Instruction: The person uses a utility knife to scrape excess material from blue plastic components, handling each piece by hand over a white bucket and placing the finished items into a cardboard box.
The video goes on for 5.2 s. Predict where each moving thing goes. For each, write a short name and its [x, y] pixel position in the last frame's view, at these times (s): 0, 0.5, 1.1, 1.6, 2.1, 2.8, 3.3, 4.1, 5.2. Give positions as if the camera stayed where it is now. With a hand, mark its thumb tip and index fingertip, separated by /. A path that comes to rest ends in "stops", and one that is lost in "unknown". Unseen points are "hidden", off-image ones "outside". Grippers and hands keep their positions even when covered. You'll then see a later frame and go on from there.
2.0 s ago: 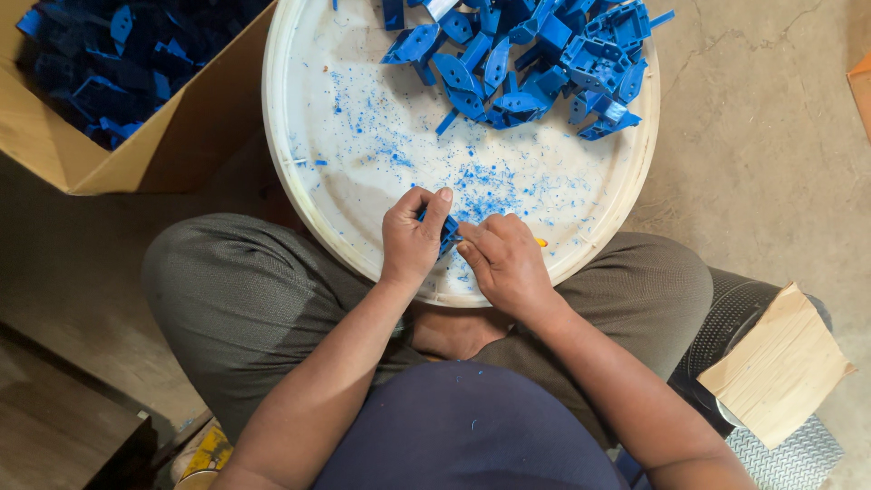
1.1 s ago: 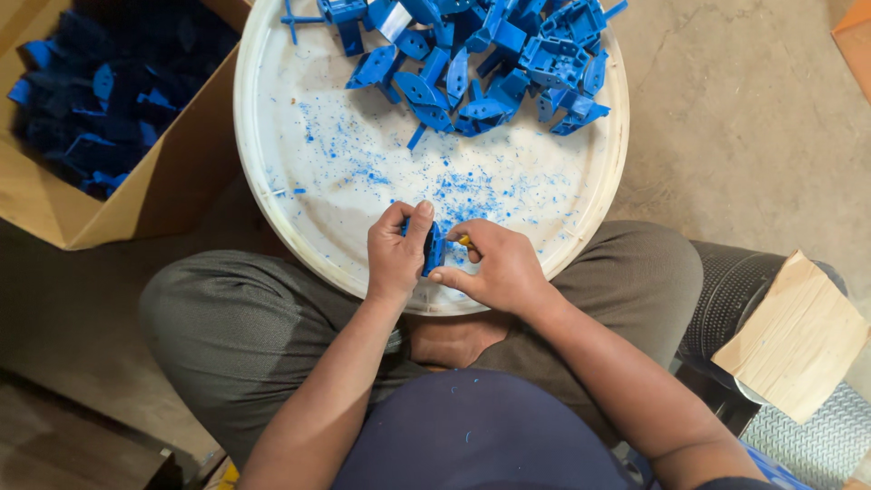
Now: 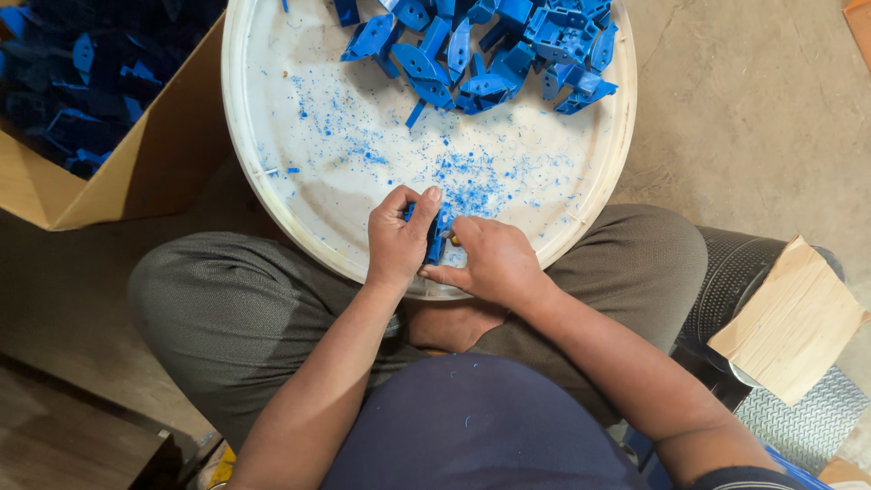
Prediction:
blue plastic component: [434, 237] [434, 232] [432, 233] [431, 235] [429, 233] [431, 216] [431, 229] [432, 241] [428, 228]
yellow utility knife: [483, 242] [489, 248] [489, 247] [488, 245] [489, 250] [470, 238] [483, 219] [476, 230] [489, 233]
left hand: [435, 192]/[429, 218] [429, 188]/[423, 218] [431, 189]/[423, 220] [427, 189]/[422, 221] [415, 187]/[418, 217] [392, 181]/[413, 201] [403, 181]/[422, 195] [430, 191]/[432, 212] [413, 179]/[417, 199]
right hand: [426, 276]/[461, 244] [429, 270]/[456, 252] [429, 270]/[459, 250] [430, 271]/[464, 249] [427, 271]/[462, 258] [434, 242]/[461, 244] [466, 218]/[462, 224] [448, 221]/[462, 217] [429, 258]/[450, 230]

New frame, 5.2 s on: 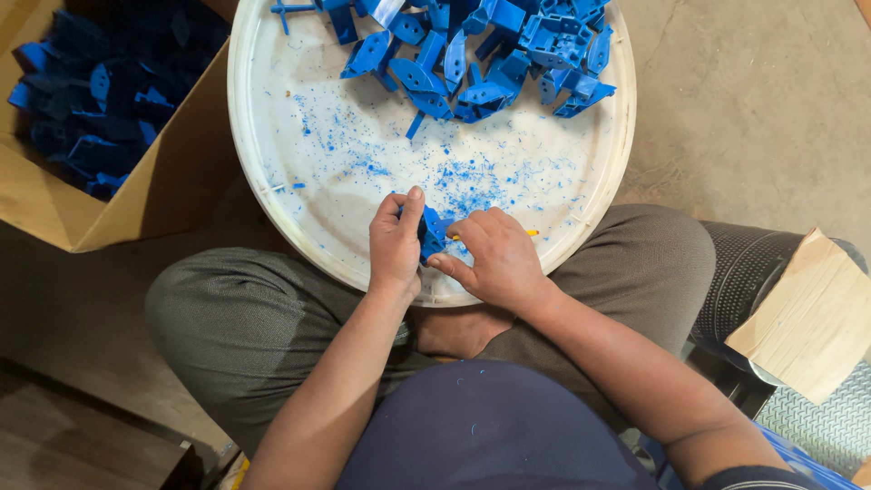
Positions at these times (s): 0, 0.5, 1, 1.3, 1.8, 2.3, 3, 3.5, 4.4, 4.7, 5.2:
blue plastic component: [431, 235] [432, 235] [433, 227] [448, 211] [463, 227] [453, 220] [456, 232] [441, 234] [446, 236] [447, 231] [446, 225]
yellow utility knife: [490, 235] [487, 241] [474, 235] [499, 219] [522, 247] [518, 253] [490, 229] [495, 225] [485, 235] [484, 249] [476, 249]
left hand: [413, 190]/[419, 209] [424, 193]/[424, 211] [422, 186]/[424, 196] [429, 178]/[433, 179] [457, 179]/[450, 196] [438, 175]/[435, 190] [454, 193]/[445, 186] [437, 188]/[430, 189] [441, 188]/[428, 191] [440, 186]/[428, 188] [436, 181]/[427, 187]
right hand: [433, 264]/[452, 236] [430, 268]/[454, 242] [438, 264]/[461, 243] [457, 250]/[478, 219] [460, 265]/[489, 244] [455, 266]/[483, 257] [468, 239]/[473, 237] [455, 284]/[472, 223] [443, 282]/[482, 244] [443, 273]/[483, 256] [443, 262]/[479, 259]

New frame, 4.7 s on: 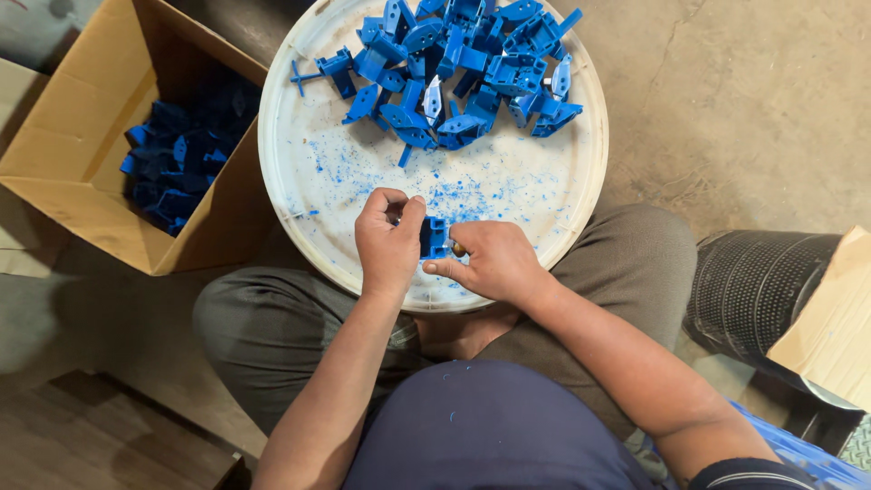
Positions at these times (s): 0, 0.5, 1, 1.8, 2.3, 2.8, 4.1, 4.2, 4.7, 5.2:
blue plastic component: [433, 238] [432, 233] [432, 255] [437, 258] [435, 248] [435, 245] [427, 232] [429, 231] [429, 229] [429, 237]
yellow utility knife: [464, 249] [461, 252] [465, 231] [462, 243] [464, 258] [462, 240] stops
left hand: [420, 200]/[412, 204] [416, 196]/[411, 203] [407, 216]/[424, 233] [426, 216]/[428, 243] [428, 215]/[430, 235] [425, 219]/[425, 222] [420, 230]/[418, 227] [422, 231]/[420, 227] [422, 230]/[422, 228] [414, 217]/[419, 223]
right hand: [426, 273]/[467, 257] [430, 265]/[467, 261] [436, 267]/[453, 238] [431, 271]/[459, 249] [437, 265]/[460, 269] [433, 269]/[455, 241] [432, 258]/[459, 250] stops

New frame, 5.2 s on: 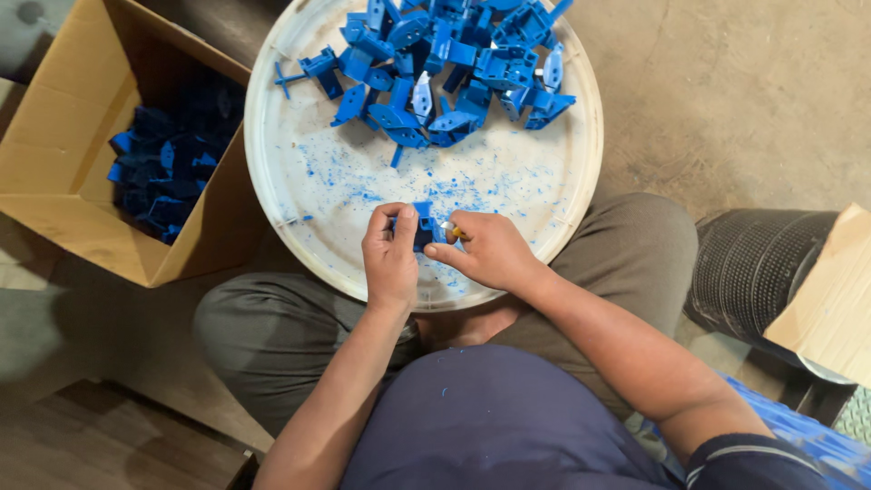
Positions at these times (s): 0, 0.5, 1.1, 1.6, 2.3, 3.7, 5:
blue plastic component: [425, 230] [426, 247] stops
right hand: [428, 251]/[458, 245] [424, 288]/[444, 236] [424, 296]/[453, 243] [424, 288]/[458, 252] [424, 283]/[461, 254] [426, 278]/[455, 247] [427, 287]/[449, 242]

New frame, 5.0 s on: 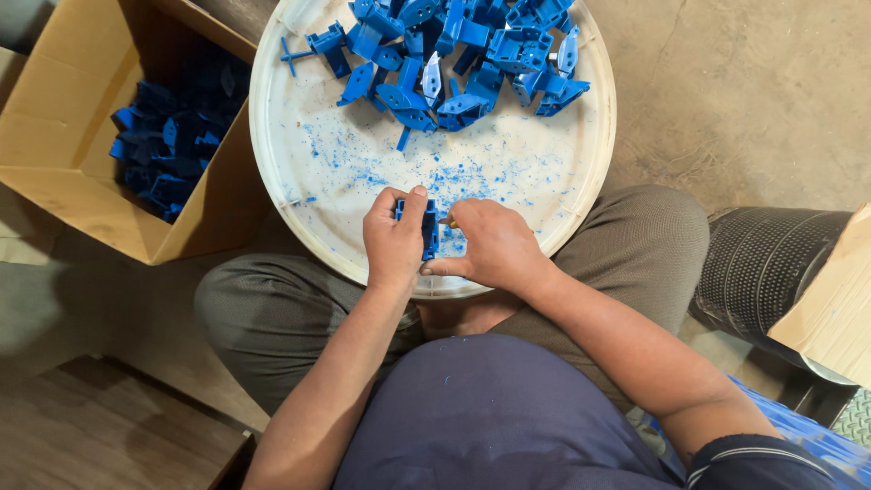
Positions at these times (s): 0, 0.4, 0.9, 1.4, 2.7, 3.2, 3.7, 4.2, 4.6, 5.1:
blue plastic component: [427, 229] [426, 228] [425, 221] [428, 220] [426, 219] [428, 220] [434, 229] [418, 210] stops
yellow utility knife: [456, 222] [456, 228] [458, 234] [455, 223] [459, 238] [468, 214] [467, 196] [460, 217] [461, 222] [460, 230]
left hand: [420, 189]/[419, 212] [418, 187]/[417, 210] [416, 181]/[415, 203] [421, 178]/[420, 202] [416, 177]/[417, 197] [412, 181]/[417, 195] [427, 190]/[429, 203] [386, 192]/[394, 190] stops
right hand: [429, 273]/[452, 228] [426, 268]/[454, 231] [426, 263]/[459, 236] [429, 265]/[453, 225] [425, 259]/[463, 245] [435, 252]/[446, 202] [445, 210]/[453, 210] [428, 242]/[454, 223] [427, 236]/[460, 229] [431, 235]/[462, 239]

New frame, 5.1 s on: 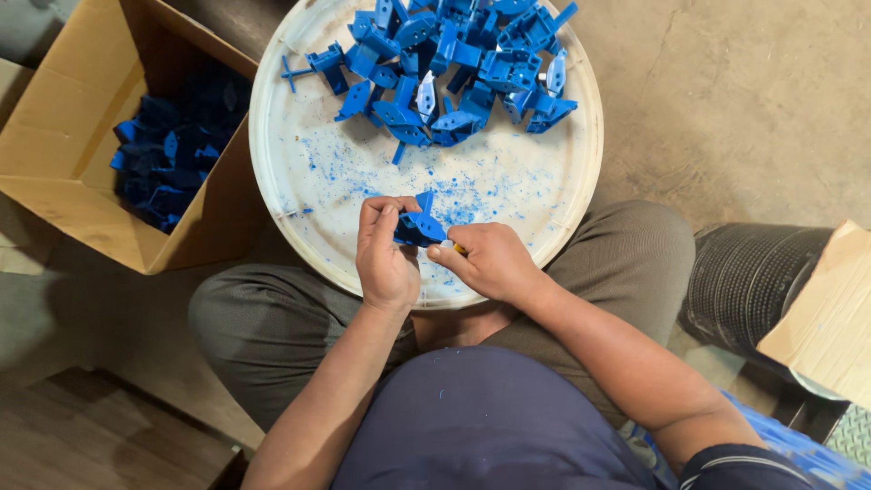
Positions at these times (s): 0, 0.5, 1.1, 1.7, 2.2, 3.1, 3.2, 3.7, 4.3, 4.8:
blue plastic component: [419, 226] [432, 248] [417, 232] [419, 233] [419, 232] [420, 233] [422, 234] [425, 236] [433, 245] [449, 230]
yellow utility knife: [461, 249] [474, 225] [462, 252] [476, 233] [476, 234] [482, 229] [482, 230] [485, 230] [487, 250] [484, 228]
left hand: [388, 211]/[396, 210] [418, 209]/[423, 220] [396, 194]/[402, 209] [401, 202]/[398, 207] [405, 201]/[400, 207] [422, 200]/[408, 213] [426, 202]/[411, 213] [434, 207]/[416, 216] [432, 209]/[423, 218] [440, 210]/[426, 203]
right hand: [432, 253]/[463, 258] [456, 217]/[465, 215] [442, 250]/[453, 248] [425, 262]/[442, 232] [427, 261]/[446, 236] [429, 272]/[451, 238] [427, 273]/[451, 239] [431, 279]/[465, 258] [432, 286]/[459, 261] [465, 236]/[467, 232]

